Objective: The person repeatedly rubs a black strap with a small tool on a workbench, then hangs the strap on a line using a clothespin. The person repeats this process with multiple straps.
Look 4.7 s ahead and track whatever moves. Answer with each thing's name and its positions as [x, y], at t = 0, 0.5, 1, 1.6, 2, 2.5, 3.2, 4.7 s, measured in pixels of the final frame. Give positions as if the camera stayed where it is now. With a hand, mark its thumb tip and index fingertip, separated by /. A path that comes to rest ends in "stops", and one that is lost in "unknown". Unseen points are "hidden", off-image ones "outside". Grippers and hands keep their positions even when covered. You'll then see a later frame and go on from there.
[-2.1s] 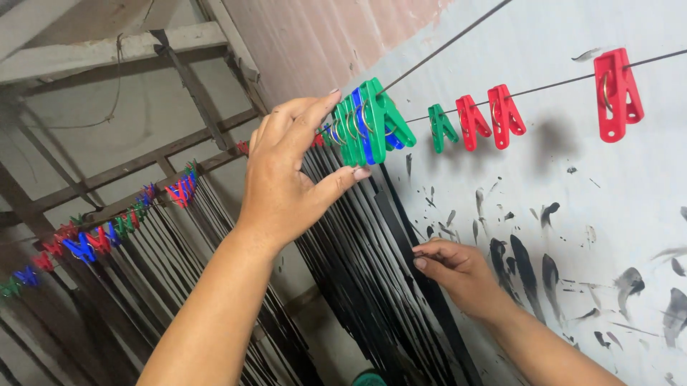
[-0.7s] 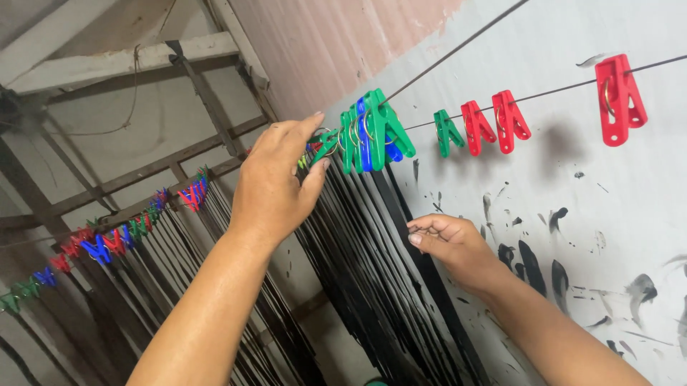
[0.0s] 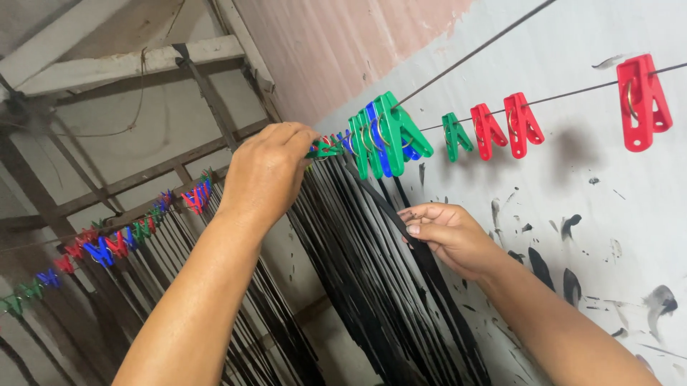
black strap: [422, 255] [416, 254] [404, 256] [395, 256] [388, 259] [391, 268] [384, 278] hidden
left hand: [303, 160]/[312, 140] [299, 142]/[299, 146] [299, 140]/[302, 143] [309, 139]/[313, 130] [307, 143]/[311, 133] [304, 144]/[308, 135] [275, 169]/[279, 150] outside
right hand: [411, 228]/[399, 215] [404, 227]/[392, 215] [391, 224]/[380, 213] [386, 225]/[373, 214] [390, 237]/[374, 231] [400, 258]/[385, 254] [398, 269]/[385, 265] [397, 274]/[380, 282]

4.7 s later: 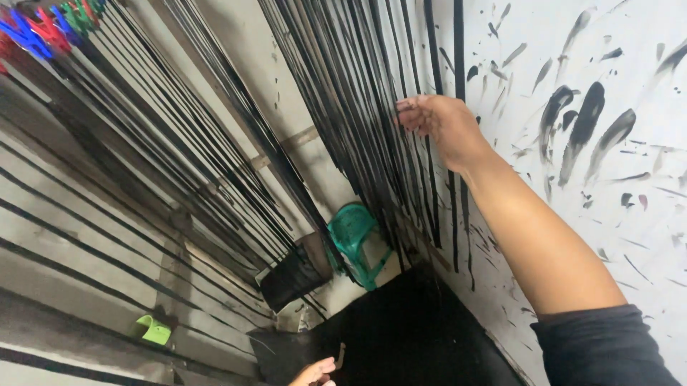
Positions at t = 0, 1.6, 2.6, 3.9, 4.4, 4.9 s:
left hand: [329, 383]/[332, 359] outside outside unknown
right hand: [423, 99]/[399, 107] outside outside outside unknown

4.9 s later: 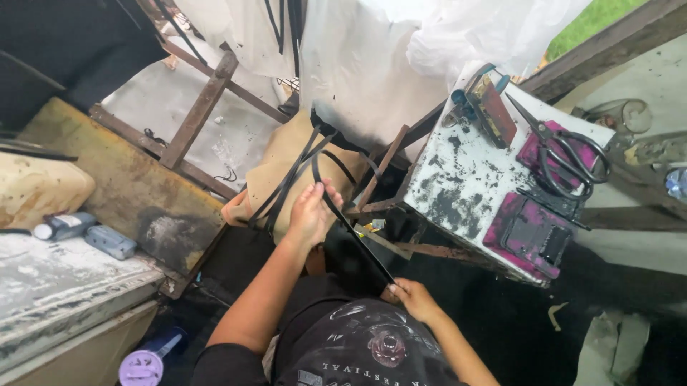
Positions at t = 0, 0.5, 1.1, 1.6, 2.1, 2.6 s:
black strap: [354, 236] [390, 243] [483, 309] [416, 256] [597, 317] [611, 258]
left hand: [321, 185]/[329, 183] [360, 193]/[372, 179] [505, 289]/[524, 278] [233, 92]/[243, 75] [600, 366]/[654, 305] [470, 136]/[499, 138]
right hand: [392, 288]/[393, 296] [450, 317]/[440, 309] [470, 339]/[467, 287] [534, 382]/[524, 381] [638, 372]/[615, 349] outside

